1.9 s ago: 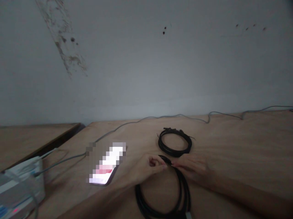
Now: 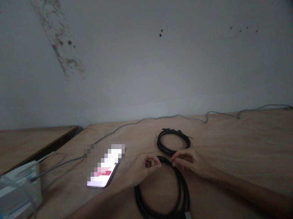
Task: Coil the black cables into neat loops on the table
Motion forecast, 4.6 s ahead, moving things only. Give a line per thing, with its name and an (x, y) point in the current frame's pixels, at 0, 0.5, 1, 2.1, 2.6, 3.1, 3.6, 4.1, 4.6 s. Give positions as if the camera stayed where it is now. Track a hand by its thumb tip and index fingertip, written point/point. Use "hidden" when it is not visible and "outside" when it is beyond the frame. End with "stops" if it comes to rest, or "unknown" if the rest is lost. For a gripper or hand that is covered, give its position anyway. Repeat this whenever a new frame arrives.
left hand: (162, 166)/(160, 169) (160, 168)/(161, 170) (164, 170)/(161, 173) (152, 163)/(149, 162) (152, 161)/(150, 162) (153, 162)/(150, 163) (153, 162)/(160, 159) stops
right hand: (174, 159)/(172, 163) (171, 169)/(173, 170) (171, 168)/(172, 170) (184, 157)/(183, 159) (180, 162)/(178, 165) (178, 161)/(177, 164) (175, 163)/(175, 165) (171, 167)/(171, 170) (172, 169)/(171, 170)

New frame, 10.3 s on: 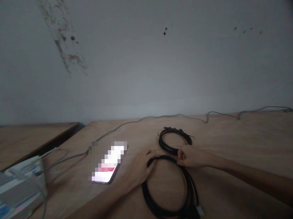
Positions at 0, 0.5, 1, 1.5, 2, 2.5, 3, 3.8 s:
large coiled black cable: (169, 187) (169, 186) (169, 186) (168, 190) (160, 191) (161, 189) (161, 165) (178, 151)
left hand: (156, 160)/(161, 157) (156, 161)/(162, 158) (155, 161)/(161, 158) (159, 162)/(155, 162) (144, 172)/(134, 174) (149, 163)/(146, 165) (146, 151)/(143, 156) (152, 154)/(152, 153)
right hand: (181, 164)/(182, 166) (180, 165)/(181, 165) (181, 164)/(182, 166) (178, 157)/(189, 163) (185, 142)/(187, 152) (181, 146)/(187, 157) (177, 170)/(175, 168) (188, 141)/(186, 141)

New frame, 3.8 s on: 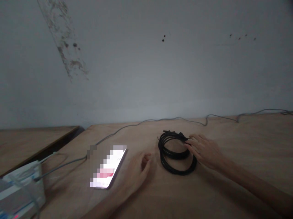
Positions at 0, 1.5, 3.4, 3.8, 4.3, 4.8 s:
large coiled black cable: (178, 155) (179, 154) (167, 166) (168, 171) (174, 182) (174, 193)
left hand: (152, 159)/(152, 157) (151, 163)/(151, 165) (146, 155)/(146, 165) (151, 162)/(147, 165) (148, 158)/(144, 167) (156, 170)/(151, 165)
right hand: (187, 145)/(186, 145) (188, 171)/(176, 166) (185, 183)/(177, 184) (188, 168)/(183, 159) (186, 161)/(182, 155) (183, 169)/(181, 161)

